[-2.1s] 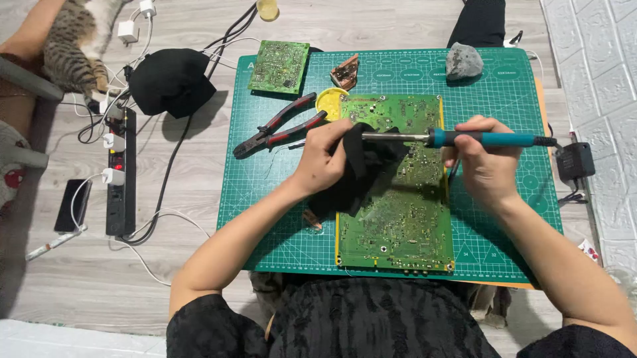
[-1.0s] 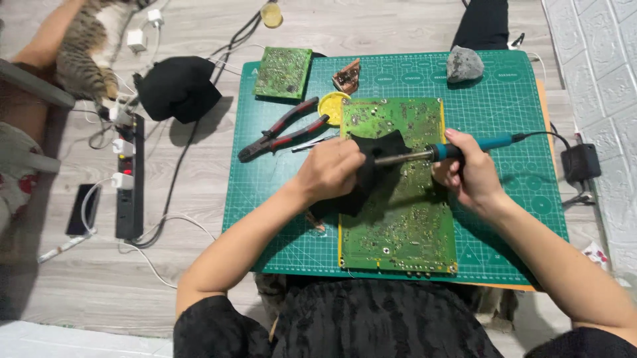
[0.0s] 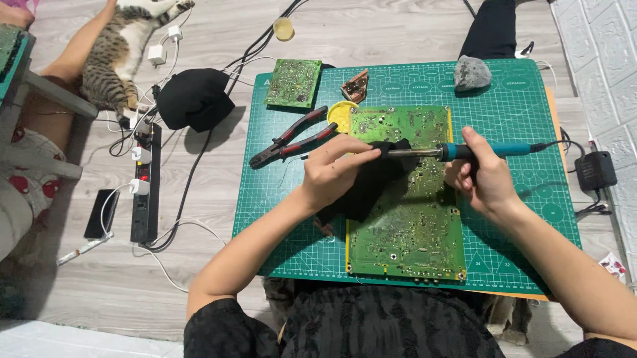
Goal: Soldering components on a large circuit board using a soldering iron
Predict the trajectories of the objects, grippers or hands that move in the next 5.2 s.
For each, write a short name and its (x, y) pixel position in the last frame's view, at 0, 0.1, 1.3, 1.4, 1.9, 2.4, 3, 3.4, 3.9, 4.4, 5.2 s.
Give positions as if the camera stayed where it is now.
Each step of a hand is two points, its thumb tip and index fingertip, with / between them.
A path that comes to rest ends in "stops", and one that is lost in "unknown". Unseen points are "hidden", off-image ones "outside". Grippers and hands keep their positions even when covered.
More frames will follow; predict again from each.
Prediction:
teal-handled soldering iron: (459, 151) (458, 150) (450, 152) (451, 150) (454, 154) (454, 162) (459, 156) (459, 154) (467, 164) (473, 158) (464, 151)
left hand: (359, 152)/(377, 153) (359, 145)/(377, 149) (359, 143)/(364, 138) (359, 144)/(365, 139) (358, 146)/(366, 137) (359, 169)/(379, 170) (370, 170)/(376, 159) (368, 153)/(370, 149) (366, 165)/(375, 158) (373, 168)/(376, 163) (371, 172)/(370, 159)
right hand: (476, 125)/(469, 171) (473, 126)/(468, 172) (446, 171)/(453, 151) (445, 168)/(454, 145) (449, 155)/(458, 159) (457, 141)/(461, 167) (461, 141)/(472, 169) (459, 141)/(470, 171) (466, 155)/(477, 183) (468, 163)/(478, 161) (476, 149)/(466, 143)

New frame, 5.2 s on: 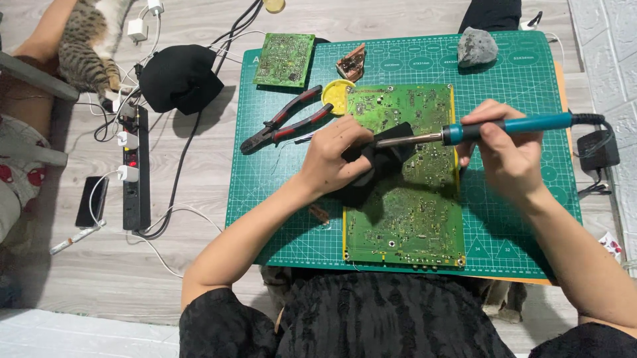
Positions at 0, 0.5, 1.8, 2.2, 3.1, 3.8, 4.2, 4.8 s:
teal-handled soldering iron: (468, 132) (466, 132) (457, 126) (457, 123) (457, 126) (462, 119) (476, 116) (476, 113)
right hand: (480, 130)/(470, 123) (482, 114)/(477, 125) (467, 123)/(469, 115) (474, 108)/(454, 117) (472, 107)/(462, 129) (482, 109)/(465, 104) (501, 102)/(482, 100) (503, 100)/(481, 99)

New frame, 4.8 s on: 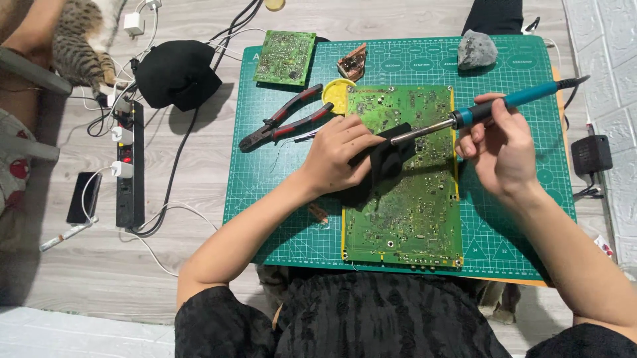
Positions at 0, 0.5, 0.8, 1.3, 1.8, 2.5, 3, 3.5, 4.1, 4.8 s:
teal-handled soldering iron: (476, 113) (475, 112) (479, 111) (482, 119) (475, 133) (476, 123) (478, 120) (478, 130) (478, 114) (479, 129)
left hand: (371, 154)/(379, 141) (370, 155)/(380, 143) (373, 150)/(381, 139) (364, 147)/(367, 139) (367, 151)/(372, 145) (368, 150)/(362, 152) (370, 155)/(368, 144) (365, 154)/(370, 147) (363, 138)/(361, 140) (367, 159)/(373, 157)
right hand: (502, 100)/(481, 99) (502, 97)/(479, 97) (506, 96)/(485, 96) (492, 110)/(487, 115) (489, 106)/(486, 136) (487, 112)/(484, 124) (489, 117)/(488, 115) (483, 111)/(480, 129) (484, 123)/(482, 99) (490, 103)/(489, 121)

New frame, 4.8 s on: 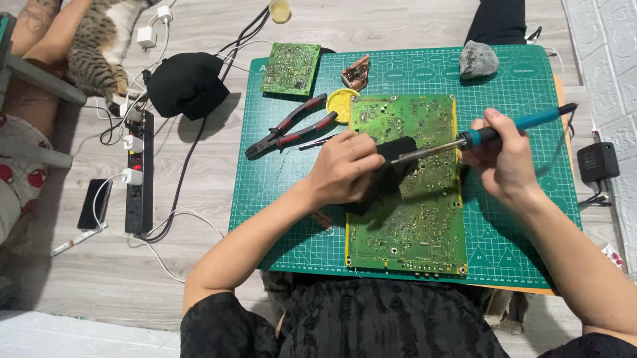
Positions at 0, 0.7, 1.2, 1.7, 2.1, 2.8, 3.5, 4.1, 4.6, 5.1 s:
teal-handled soldering iron: (480, 136) (478, 118) (484, 138) (481, 142) (485, 145) (486, 141) (472, 121) (483, 145) (479, 132) (475, 120)
black wiping cloth: (383, 174) (371, 171) (381, 174) (382, 175) (386, 176) (383, 175) (383, 174) (383, 174) (381, 174) (373, 170)
left hand: (370, 165)/(376, 164) (369, 142)/(367, 148) (370, 166)/(376, 161) (372, 160)/(377, 162) (379, 165)/(380, 156) (376, 162)/(377, 159) (372, 156)/(374, 155) (373, 156)/(375, 157) (370, 157)/(374, 155) (359, 148)/(362, 147)
right hand: (490, 112)/(489, 129) (488, 125)/(491, 105) (492, 115)/(490, 132) (494, 112)/(487, 137) (501, 113)/(488, 144) (503, 117)/(492, 131) (494, 115)/(484, 109) (497, 120)/(498, 133) (496, 116)/(502, 126) (489, 130)/(503, 97)

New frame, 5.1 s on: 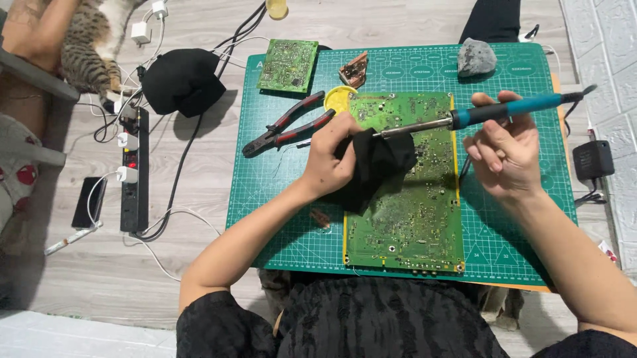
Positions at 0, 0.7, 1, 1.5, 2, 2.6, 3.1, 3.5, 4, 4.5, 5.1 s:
teal-handled soldering iron: (476, 115) (481, 134) (478, 123) (478, 117) (484, 137) (484, 134) (475, 114) (493, 110) (494, 117) (488, 121) (490, 131)
black wiping cloth: (372, 166) (381, 170) (377, 169) (373, 166) (378, 169) (381, 170) (373, 167) (359, 156) (358, 152) stops
left hand: (358, 143)/(361, 142) (370, 154)/(375, 151) (364, 153)/(368, 143) (360, 143)/(363, 141) (367, 158)/(372, 149) (369, 162)/(375, 153) (361, 147)/(365, 142) (344, 122)/(347, 124) (338, 114)/(351, 109) (347, 119)/(357, 112) (352, 128)/(360, 121)
right hand: (489, 125)/(504, 92) (494, 111)/(504, 128) (496, 112)/(502, 119) (493, 124)/(507, 91) (508, 110)/(510, 128) (494, 115)/(506, 129) (488, 118)/(497, 94) (515, 107)/(519, 105) (525, 110)/(525, 121) (508, 111)/(520, 128) (509, 110)/(522, 130)

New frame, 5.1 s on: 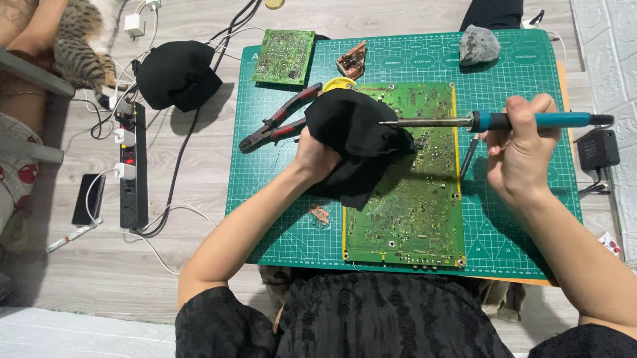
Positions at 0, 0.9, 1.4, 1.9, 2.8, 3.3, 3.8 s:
teal-handled soldering iron: (493, 121) (492, 121) (494, 126) (495, 125) (489, 131) (486, 128) (480, 109)
black wiping cloth: (356, 142) (363, 147) (362, 145) (363, 156) stops
left hand: (350, 120)/(358, 114) (356, 131)/(360, 126) (354, 125)/(362, 120) (375, 148)/(388, 129) (368, 150)/(370, 123) (362, 146)/(367, 125) (365, 141)/(369, 120)
right hand: (513, 99)/(527, 120) (525, 90)/(517, 105) (528, 92)/(521, 124) (527, 92)/(518, 124) (509, 106)/(524, 132) (502, 110)/(519, 127) (508, 102)/(513, 103)

